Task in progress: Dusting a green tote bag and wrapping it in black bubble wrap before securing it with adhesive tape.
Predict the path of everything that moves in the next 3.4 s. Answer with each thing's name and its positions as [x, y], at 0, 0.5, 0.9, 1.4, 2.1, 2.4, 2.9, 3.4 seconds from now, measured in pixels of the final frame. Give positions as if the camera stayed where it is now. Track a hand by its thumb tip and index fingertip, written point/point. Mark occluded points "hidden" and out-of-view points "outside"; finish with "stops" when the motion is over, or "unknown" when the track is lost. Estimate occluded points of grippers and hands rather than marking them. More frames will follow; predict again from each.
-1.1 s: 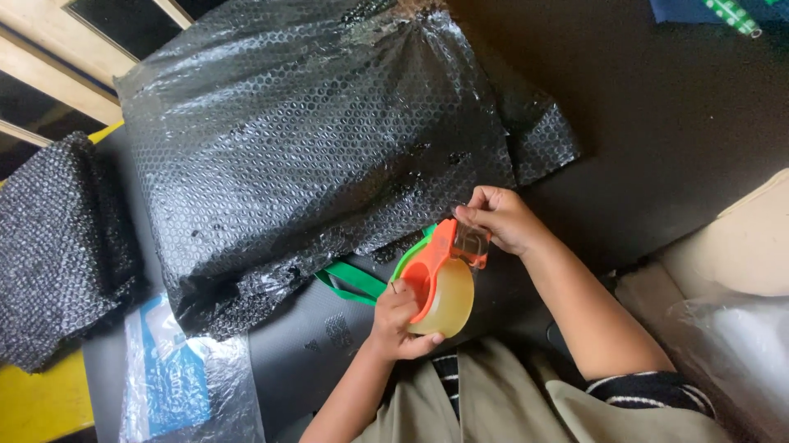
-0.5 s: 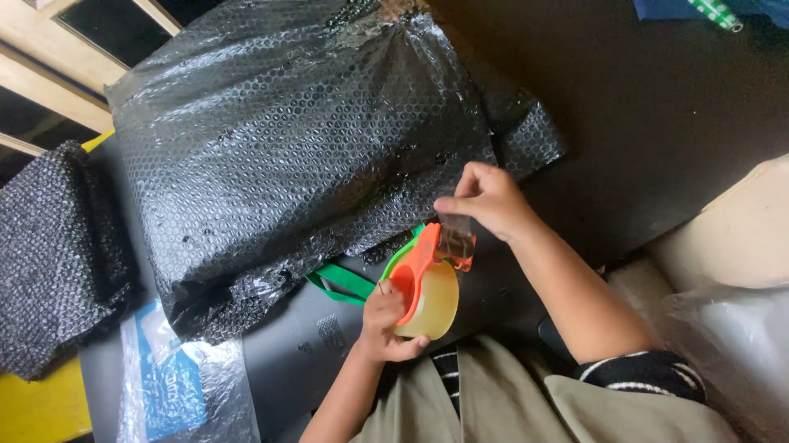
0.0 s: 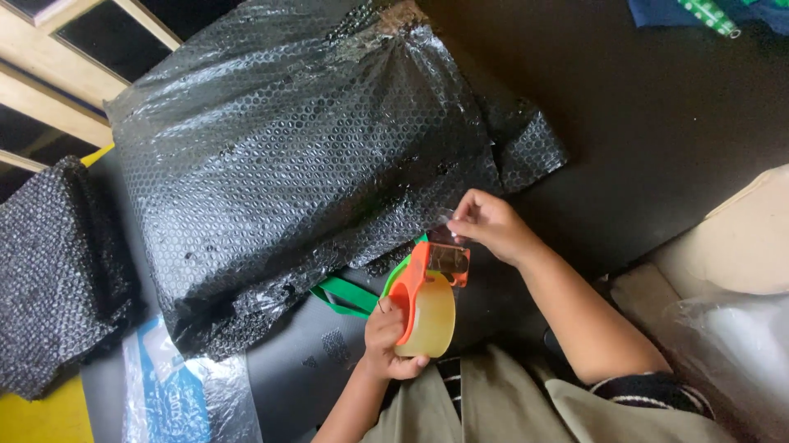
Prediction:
orange tape dispenser with tape roll: [424, 303] [423, 300] [425, 300] [449, 295] [463, 299] [464, 303] [460, 300] [460, 298]
small piece of clear tape: [444, 228] [632, 255] [638, 248] [639, 245] [658, 255] stops
left hand: [418, 353]/[398, 343] [422, 354]/[407, 337] [428, 353]/[402, 343] [451, 355]/[429, 340] [472, 358]/[449, 338] [477, 369]/[441, 344] [471, 363]/[463, 332] [471, 360]/[463, 333]
right hand: [449, 226]/[458, 218] [634, 253]/[652, 252] [638, 248]/[655, 250] [648, 232]/[675, 223] [484, 260]/[494, 245] [485, 267]/[495, 269] [489, 300]/[510, 301] [530, 319]/[550, 330]

